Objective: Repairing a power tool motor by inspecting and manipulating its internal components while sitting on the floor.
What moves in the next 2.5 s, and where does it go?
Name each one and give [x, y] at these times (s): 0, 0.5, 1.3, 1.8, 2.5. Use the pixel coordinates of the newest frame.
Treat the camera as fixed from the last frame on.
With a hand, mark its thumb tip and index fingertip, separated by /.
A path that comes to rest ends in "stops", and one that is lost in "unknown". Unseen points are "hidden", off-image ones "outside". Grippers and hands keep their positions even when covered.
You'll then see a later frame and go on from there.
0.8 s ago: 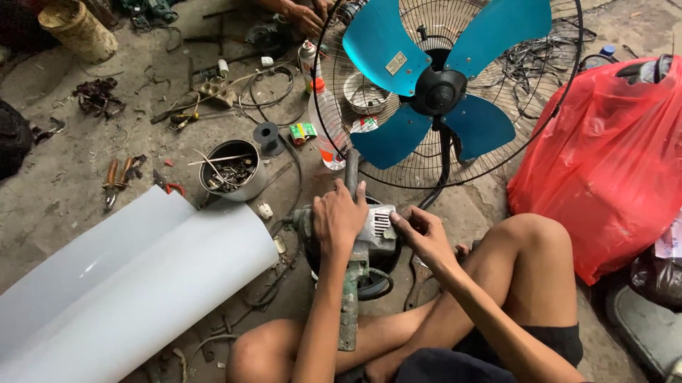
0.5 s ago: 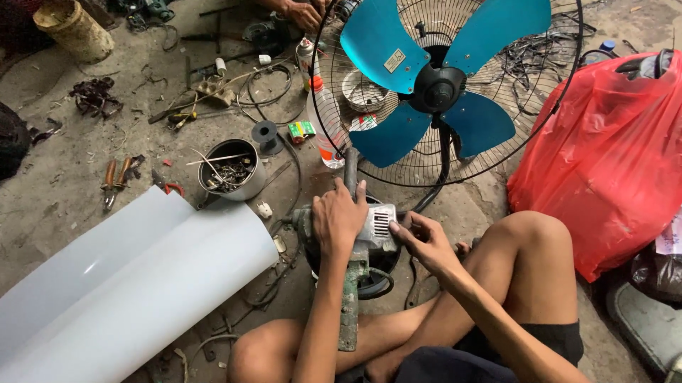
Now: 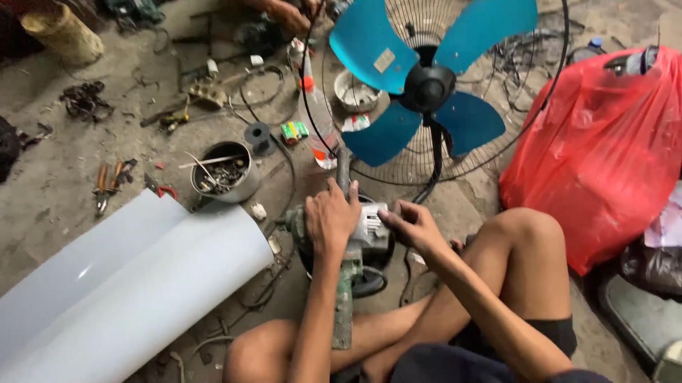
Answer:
small piece of sandpaper: [391, 211] [391, 232] [391, 225] [390, 213] [389, 205]
right hand: [381, 224]/[395, 233] [382, 231]/[398, 245] [381, 228]/[395, 245] [380, 223]/[396, 236] [379, 210]/[392, 223]

